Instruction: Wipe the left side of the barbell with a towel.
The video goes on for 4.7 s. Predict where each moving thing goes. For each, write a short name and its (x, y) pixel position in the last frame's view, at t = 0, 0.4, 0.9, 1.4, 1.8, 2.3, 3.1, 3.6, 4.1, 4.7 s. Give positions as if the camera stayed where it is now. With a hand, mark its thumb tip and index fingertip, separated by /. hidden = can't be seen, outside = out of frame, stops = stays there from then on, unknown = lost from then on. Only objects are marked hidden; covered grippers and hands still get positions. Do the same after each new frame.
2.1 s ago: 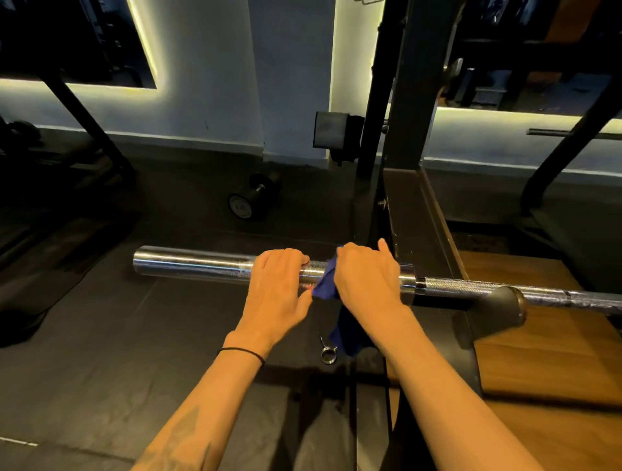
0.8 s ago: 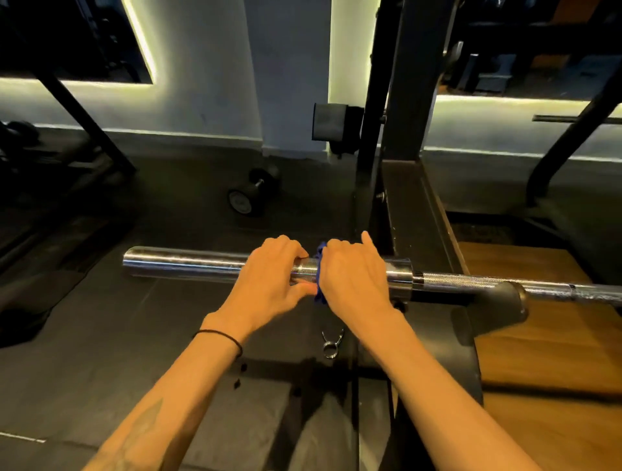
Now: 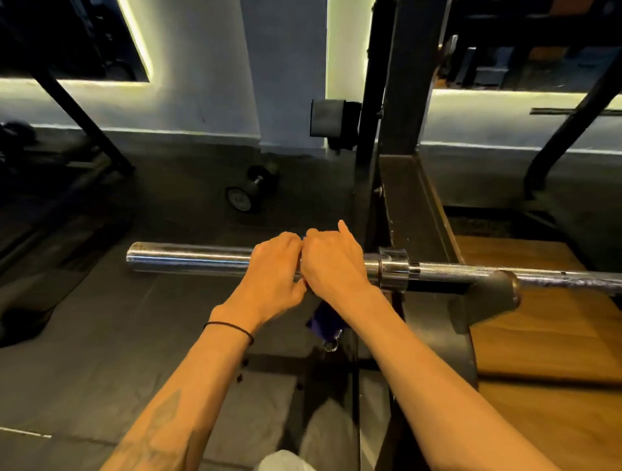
blue towel: (327, 320) (350, 293) (340, 296) (318, 293) (321, 244) (305, 290) (180, 302) (302, 295) (172, 284) (325, 326)
chrome barbell: (394, 270) (415, 272) (421, 273) (405, 270) (404, 270) (407, 271) (344, 264) (335, 265) (326, 265) (394, 268)
left hand: (311, 274)/(306, 257) (305, 287)/(304, 251) (325, 282)/(310, 246) (315, 279)/(302, 249) (249, 276)/(229, 247) (218, 267)/(209, 249) (178, 269)/(165, 239) (146, 255)/(149, 233) (120, 247)/(139, 236) (194, 272)/(187, 238)
right hand: (306, 255)/(308, 250) (347, 261)/(355, 252) (350, 254)/(354, 255) (336, 253)/(338, 252) (326, 268)/(328, 250) (323, 250)/(323, 259) (168, 259)/(178, 248) (213, 262)/(218, 258) (177, 255)/(181, 251) (302, 262)/(302, 265)

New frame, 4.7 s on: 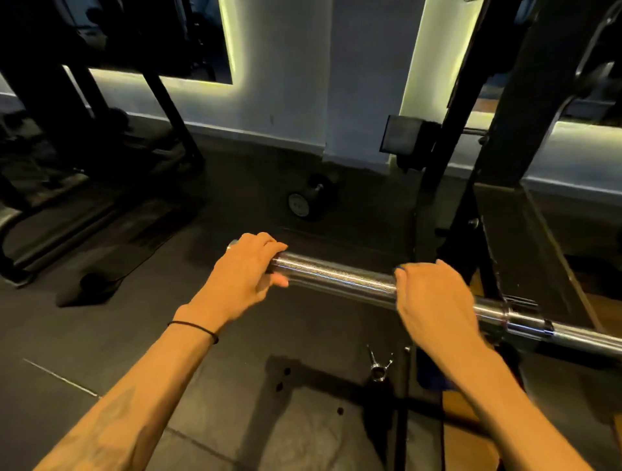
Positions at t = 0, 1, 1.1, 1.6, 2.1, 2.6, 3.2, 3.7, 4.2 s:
blue towel: (428, 371) (419, 277) (404, 355) (291, 290) (386, 265) (240, 292) (410, 325) (465, 366) outside
chrome barbell: (486, 313) (410, 295) (468, 312) (421, 293) (387, 284) (409, 291) (491, 308) stops
left hand: (286, 281)/(284, 245) (295, 285)/(276, 249) (287, 288)/(272, 248) (279, 263)/(269, 240) (238, 250)/(237, 213) (241, 232)/(238, 217) (374, 295)/(349, 252) (464, 333)/(441, 272) (581, 351)/(535, 282)
right hand: (404, 292)/(405, 296) (433, 308)/(433, 303) (397, 305)/(397, 296) (303, 260)/(306, 252) (398, 300)/(397, 290) (239, 260)/(245, 232) (420, 297)/(422, 263) (485, 328)/(485, 278) outside

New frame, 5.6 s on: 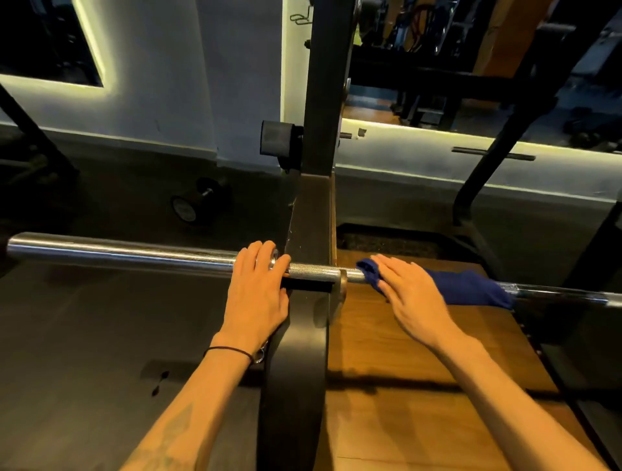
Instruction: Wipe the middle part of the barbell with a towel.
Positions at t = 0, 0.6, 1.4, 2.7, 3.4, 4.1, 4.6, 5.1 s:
blue towel: (447, 286) (472, 293) (463, 286) (398, 280) (396, 293) (411, 286) (359, 287) (420, 285)
chrome barbell: (313, 272) (313, 272) (334, 274) (319, 283) (330, 284) (335, 283) (326, 282) (332, 281)
left hand: (284, 293)/(284, 260) (282, 287)/(283, 250) (331, 272)/(325, 267) (334, 277)/(324, 267) (332, 295)/(329, 274) (336, 284)/(330, 273) (329, 296)/(326, 278) (336, 280)/(326, 262)
right hand: (378, 282)/(374, 259) (417, 289)/(412, 271) (412, 270)/(409, 273) (354, 282)/(347, 268) (407, 281)/(402, 275) (424, 279)/(417, 284) (370, 288)/(365, 273) (364, 288)/(363, 268)

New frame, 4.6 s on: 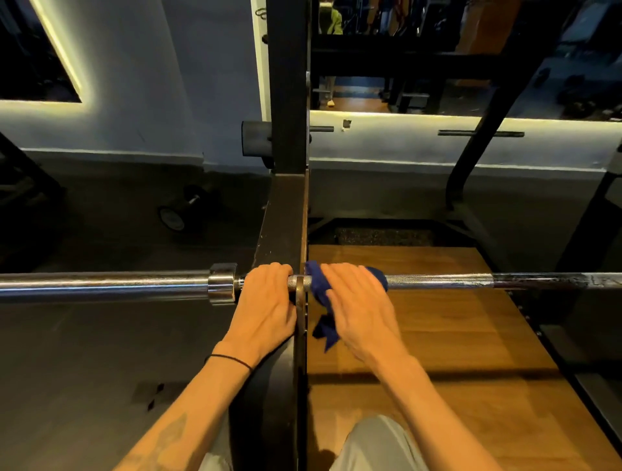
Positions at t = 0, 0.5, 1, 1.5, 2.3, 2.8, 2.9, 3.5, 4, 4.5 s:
blue towel: (323, 291) (387, 283) (433, 288) (374, 284) (377, 277) (379, 278) (331, 285) (318, 285) (326, 287) (377, 308)
chrome barbell: (305, 284) (311, 281) (315, 282) (317, 279) (307, 282) (307, 283) (311, 282) (297, 283) (307, 282) (319, 282)
left hand: (296, 302)/(291, 284) (302, 286)/(290, 267) (299, 306)/(292, 283) (298, 288)/(291, 273) (301, 294)/(292, 277) (302, 283)/(294, 275) (302, 284)/(295, 275) (290, 309)/(292, 271) (293, 291)/(286, 277) (288, 303)/(295, 280)
right hand: (332, 292)/(330, 275) (329, 292)/(329, 271) (381, 284)/(382, 270) (387, 274)/(382, 270) (332, 291)/(325, 267) (334, 297)/(324, 270) (343, 288)/(336, 268) (335, 302)/(320, 268) (330, 293)/(329, 271) (387, 269)/(387, 266)

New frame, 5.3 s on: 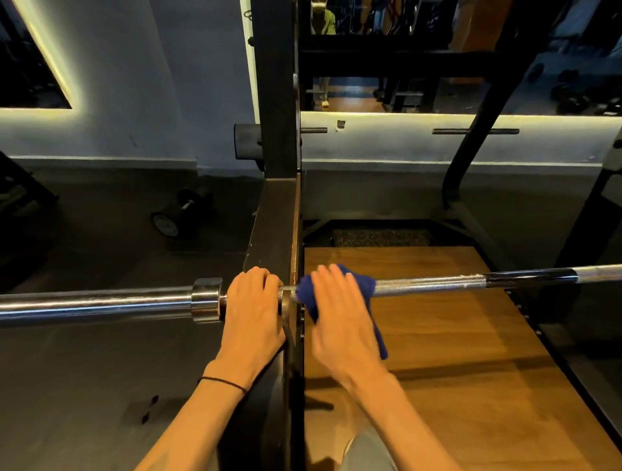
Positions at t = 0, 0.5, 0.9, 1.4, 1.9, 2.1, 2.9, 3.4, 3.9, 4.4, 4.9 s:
blue towel: (362, 291) (413, 295) (327, 285) (375, 319) (362, 311) (403, 311) (311, 295) (388, 302) (376, 322) (355, 295) (354, 297)
chrome barbell: (292, 294) (308, 294) (277, 295) (319, 292) (329, 295) (317, 294) (302, 295) (352, 290) (350, 294) (346, 293) (342, 292)
left hand: (291, 318)/(280, 299) (272, 334)/(275, 290) (258, 299)/(262, 253) (260, 320)/(271, 287) (272, 319)/(268, 282) (284, 324)/(276, 279) (269, 291)/(292, 247) (336, 307)/(340, 274) (338, 332)/(340, 287) (337, 323)/(342, 293) (332, 302)/(335, 284)
right hand: (317, 325)/(316, 277) (361, 311)/(360, 288) (315, 337)/(310, 288) (404, 316)/(397, 295) (386, 316)/(381, 283) (346, 319)/(344, 299) (327, 302)/(326, 297) (393, 315)/(395, 302) (389, 314)/(388, 301) (366, 322)/(366, 303) (367, 293)/(361, 285)

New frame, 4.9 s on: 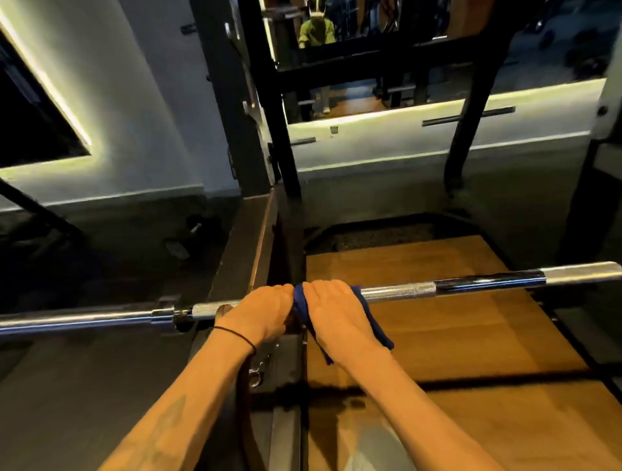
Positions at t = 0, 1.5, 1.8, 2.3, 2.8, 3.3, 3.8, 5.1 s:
blue towel: (303, 305) (311, 310) (404, 293) (355, 314) (347, 321) (332, 325) (324, 312) (388, 315)
chrome barbell: (294, 301) (291, 302) (315, 302) (308, 301) (306, 301) (301, 303) (301, 302) (342, 297)
left hand: (284, 312)/(289, 294) (291, 317)/(287, 298) (296, 311)/(295, 287) (292, 316)/(291, 301) (304, 309)/(289, 264) (305, 309)/(300, 293) (298, 317)/(297, 304) (330, 293)/(321, 282)
right hand: (315, 300)/(311, 293) (319, 319)/(322, 285) (350, 305)/(362, 281) (371, 317)/(380, 284) (382, 326)/(378, 280) (358, 340)/(349, 288) (351, 342)/(343, 292) (411, 338)/(414, 281)

